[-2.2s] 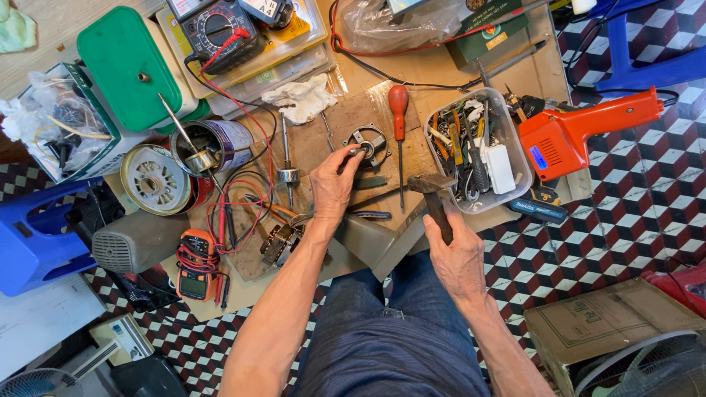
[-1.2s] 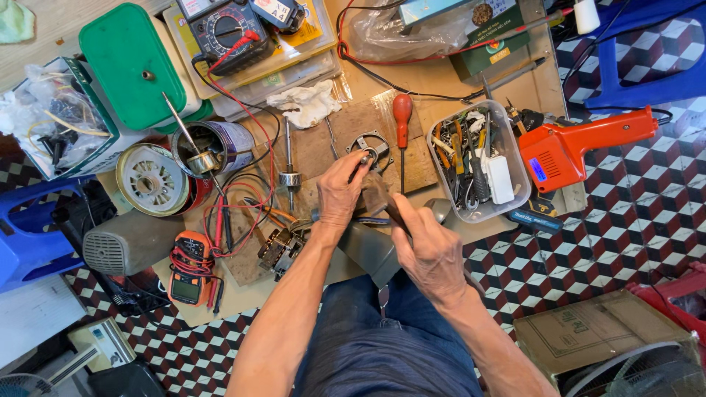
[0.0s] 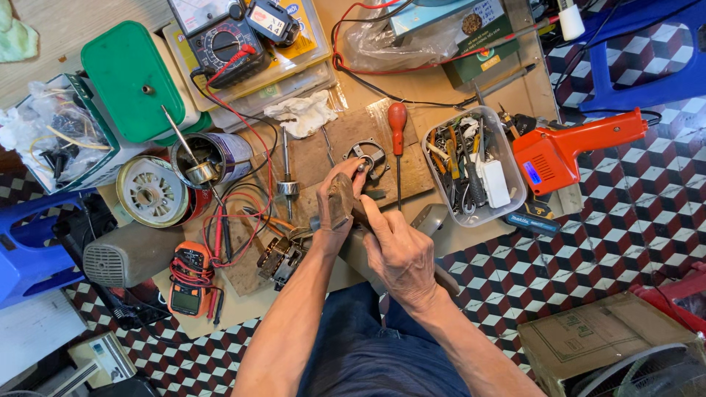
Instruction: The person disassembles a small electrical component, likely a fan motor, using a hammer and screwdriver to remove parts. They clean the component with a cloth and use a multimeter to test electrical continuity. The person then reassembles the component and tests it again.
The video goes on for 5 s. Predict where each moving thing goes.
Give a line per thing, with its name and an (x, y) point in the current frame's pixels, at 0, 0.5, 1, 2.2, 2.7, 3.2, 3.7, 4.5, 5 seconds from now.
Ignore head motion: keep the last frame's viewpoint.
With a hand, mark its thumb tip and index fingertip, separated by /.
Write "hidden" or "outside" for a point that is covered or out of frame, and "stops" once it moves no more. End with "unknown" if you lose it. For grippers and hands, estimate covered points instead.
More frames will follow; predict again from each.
hammer with wooden handle: (370, 226) (377, 227) (378, 224) (388, 196) (476, 190) (487, 177) (469, 171) stops
short metal punch rod: (361, 168) (359, 168) (363, 168) (370, 160) (321, 161) (298, 176) (298, 176) hidden hidden
round metal motor end housing: (367, 161) (367, 161) (367, 161) (367, 161) (367, 161) (368, 163) (348, 146) (317, 162) (339, 163)
small round metal bushing: hidden hidden hidden hidden hidden hidden hidden (368, 163) (406, 149)
left hand: (362, 175)/(361, 162) (360, 174)/(357, 163) (362, 174)/(360, 163) (365, 168)/(361, 162) (336, 161)/(327, 163) (370, 179)/(357, 149) (343, 163)/(331, 142) (304, 181)/(314, 173) (328, 172)/(340, 173)
right hand: (372, 234)/(366, 197) (375, 237)/(373, 201) (377, 235)/(376, 202) (384, 194)/(389, 164) (469, 195)/(484, 170) (479, 187)/(501, 161) (458, 209)/(476, 183) (367, 173)/(368, 155) (408, 150)/(406, 146)

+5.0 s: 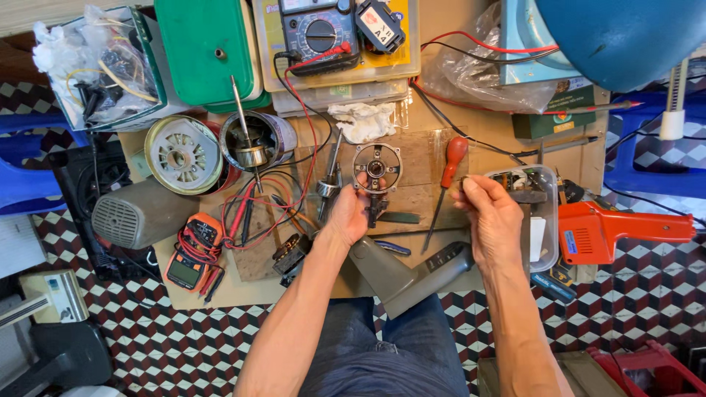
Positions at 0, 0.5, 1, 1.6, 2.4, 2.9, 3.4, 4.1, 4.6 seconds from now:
round metal motor end housing: (376, 169) (394, 177) stops
small round metal bushing: (462, 181) (489, 182) (470, 171) (473, 174) (463, 155) (459, 148) (473, 137) (466, 133) (484, 126)
large crumpled white cloth: (363, 121) (363, 121) (363, 121) (360, 117) (441, 151) (450, 130) (464, 115) (465, 113) (477, 106)
left hand: (363, 175)/(374, 178) (369, 168)/(366, 173) (381, 163)/(378, 152) (383, 129)/(373, 126) (432, 163)/(448, 155) (440, 158)/(452, 135) (457, 143)/(466, 128) (454, 128)/(460, 118) (466, 128)/(484, 127)
right hand: (466, 183)/(462, 178) (506, 189)/(493, 171) (480, 184)/(479, 164) (481, 182)/(479, 166) (471, 167)/(477, 145) (475, 174)/(479, 143) (485, 157)/(496, 133) (478, 147)/(495, 118) (498, 136)/(504, 119)

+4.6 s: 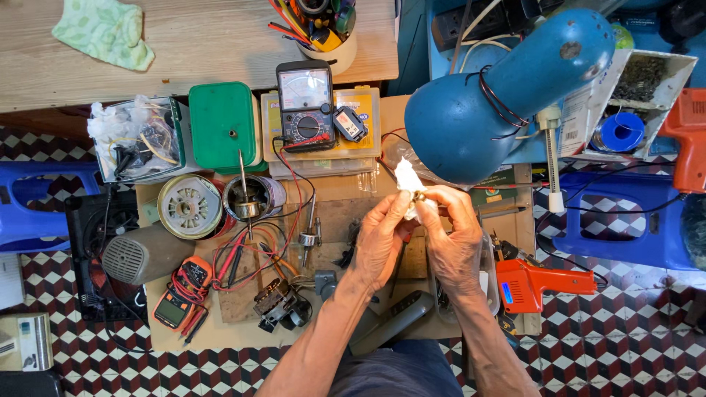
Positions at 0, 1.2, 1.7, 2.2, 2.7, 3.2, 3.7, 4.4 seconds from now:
round metal motor end housing: (355, 233) (355, 233) (355, 233) (352, 234) (280, 231) (204, 284) (275, 304) (364, 336)
small round metal bushing: (419, 196) (406, 199) (394, 222) (382, 226) (371, 230) stops
large crumpled white cloth: (408, 183) (373, 190) (335, 188) (335, 180) stops
flat dark metal file: (361, 268) (361, 268) (361, 268) (361, 268) (361, 268) (350, 269) (370, 256) (370, 256)
left hand: (401, 198)/(416, 198) (355, 194)/(361, 190) (328, 224)/(324, 198) (343, 243)/(344, 238) (280, 244)/(283, 226) (212, 284)/(228, 274) (278, 297)/(286, 277) (344, 323)/(343, 300)
right hand: (422, 206)/(426, 193) (406, 210)/(405, 205) (392, 227)/(397, 216) (405, 282)/(409, 273) (413, 276)/(419, 266) (373, 279)/(376, 269) (481, 340)/(486, 331) (475, 281)/(501, 266)

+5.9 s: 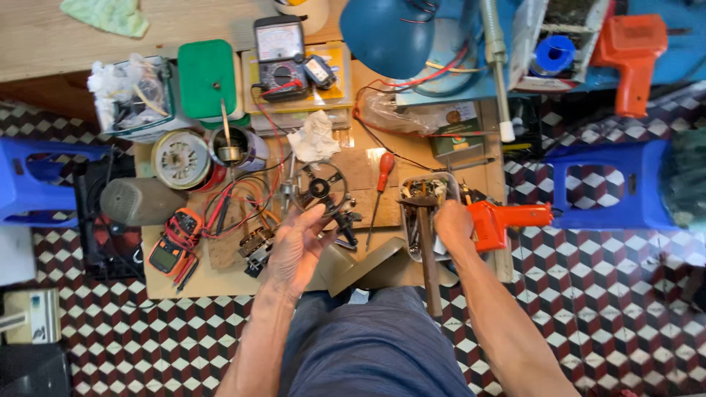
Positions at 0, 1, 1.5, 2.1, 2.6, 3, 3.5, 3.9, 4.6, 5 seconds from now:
round metal motor end housing: (320, 187) (311, 147) (324, 152) (350, 164) (351, 166) (335, 162) (329, 157) (326, 154) (330, 157) (332, 152)
long metal tweezers: hidden (428, 214) (431, 212) (443, 225) (458, 211) (443, 203) (379, 174) (362, 167) (365, 169) (351, 168)
small white tissue scrap: hidden (415, 218) (415, 195) (431, 208) (439, 210) (417, 197) stops
left hand: (318, 211)/(320, 193) (295, 154)/(316, 156) (304, 151)/(326, 156) (332, 161)/(352, 171) (332, 163)/(347, 175) (318, 158)/(340, 167) (303, 151)/(330, 154) (299, 150)/(327, 152) (303, 152)/(331, 153) (308, 148)/(333, 147)
right hand: (445, 208)/(448, 212) (436, 207)/(439, 210) (445, 209)/(438, 206) (454, 205)/(440, 214) (434, 210)/(447, 214) (440, 217)/(452, 202) (373, 168)/(367, 161) (341, 165)/(346, 154) (344, 169)/(346, 158) (331, 165)/(331, 153)

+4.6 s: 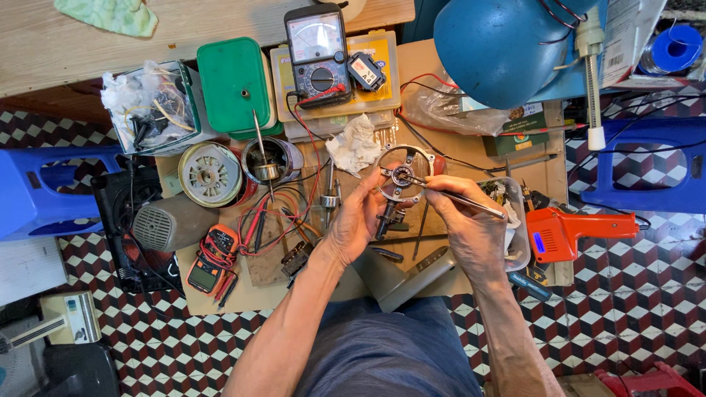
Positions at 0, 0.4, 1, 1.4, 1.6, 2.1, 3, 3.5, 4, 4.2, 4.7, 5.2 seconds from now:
round metal motor end housing: (403, 174) (406, 168) (410, 175) (414, 173) (416, 171) (410, 172) (390, 177) (400, 181) (400, 183) (410, 187) (409, 193) (375, 194)
long metal tweezers: (458, 196) (447, 201) (453, 204) (452, 213) (442, 216) (455, 211) (465, 205) (448, 198) (452, 201) (458, 205) (473, 205) (503, 204)
left hand: (375, 173)/(401, 166) (380, 167)/(402, 159) (385, 180)/(396, 167) (392, 179)/(398, 170) (400, 184)/(396, 171) (399, 189)/(388, 175) (379, 195)/(370, 176) (393, 200)/(382, 177) (390, 200)/(382, 182) (398, 204)/(390, 183) (406, 210)/(393, 191) (366, 202)/(363, 191)
right hand: (430, 196)/(432, 182) (420, 195)/(421, 182) (426, 195)/(427, 183) (428, 196)/(431, 184) (422, 200)/(423, 190) (435, 197)/(438, 188) (452, 197)/(456, 187) (428, 192)/(431, 183) (444, 195)/(448, 191) (450, 200)/(454, 194) (470, 193)/(476, 191) (503, 197)/(509, 195)

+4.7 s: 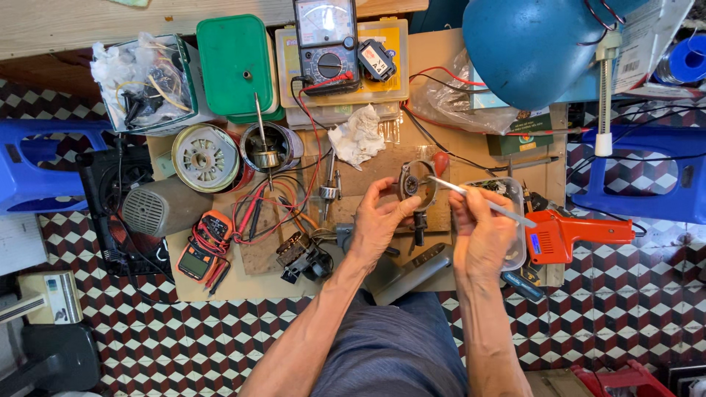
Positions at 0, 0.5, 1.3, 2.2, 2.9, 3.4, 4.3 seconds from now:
round metal motor end housing: (416, 185) (378, 184) (366, 172) (396, 193) (396, 193) (396, 193) hidden
long metal tweezers: (481, 201) (510, 201) (580, 239) (608, 264) (608, 282) (503, 199) (492, 189)
small white tissue scrap: (509, 213) (509, 213) (509, 213) (509, 213) (515, 211) (417, 181) (425, 173)
thin dark ring washer: hidden (460, 174) (536, 197) (555, 221) (545, 239) (440, 181) (431, 176)
left hand: (412, 203)/(397, 182) (369, 193)/(365, 181) (352, 169)/(360, 173) (483, 217)/(485, 207) (505, 207)/(504, 205) (404, 171)/(405, 170) (415, 171)/(430, 162)
right hand: (479, 189)/(485, 187) (510, 194)/(516, 192) (587, 240)/(588, 238) (606, 255)/(609, 253) (607, 274)/(614, 280) (506, 196)/(509, 190) (470, 180)/(475, 176)

